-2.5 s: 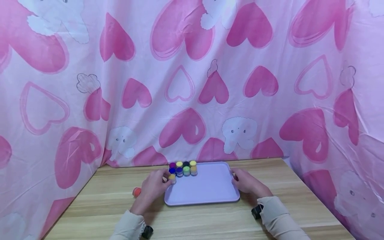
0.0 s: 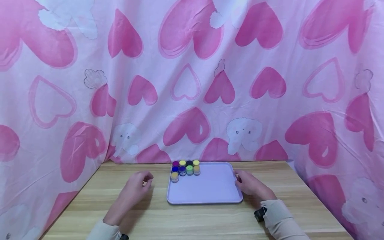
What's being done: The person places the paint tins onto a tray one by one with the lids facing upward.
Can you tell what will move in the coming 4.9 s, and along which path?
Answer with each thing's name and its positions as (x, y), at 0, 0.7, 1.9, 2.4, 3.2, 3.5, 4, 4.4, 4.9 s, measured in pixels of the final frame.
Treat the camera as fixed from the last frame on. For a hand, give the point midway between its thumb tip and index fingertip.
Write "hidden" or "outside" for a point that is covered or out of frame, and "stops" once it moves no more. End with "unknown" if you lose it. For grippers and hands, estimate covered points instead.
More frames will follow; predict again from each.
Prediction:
paint tin with red lid: hidden (143, 189) (150, 184) (156, 180) (171, 174) (176, 172) (180, 173) (180, 173) (182, 179)
left hand: (151, 181) (144, 189) (151, 183) (156, 177) (174, 172) (179, 171) (184, 172) (185, 174) (184, 176)

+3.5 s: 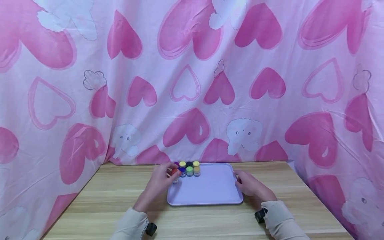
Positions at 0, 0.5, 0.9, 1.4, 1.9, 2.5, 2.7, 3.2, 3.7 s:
paint tin with red lid: (176, 173) (180, 174) (180, 174) (182, 180) stops
left hand: (179, 172) (184, 173) (185, 176) (184, 177) stops

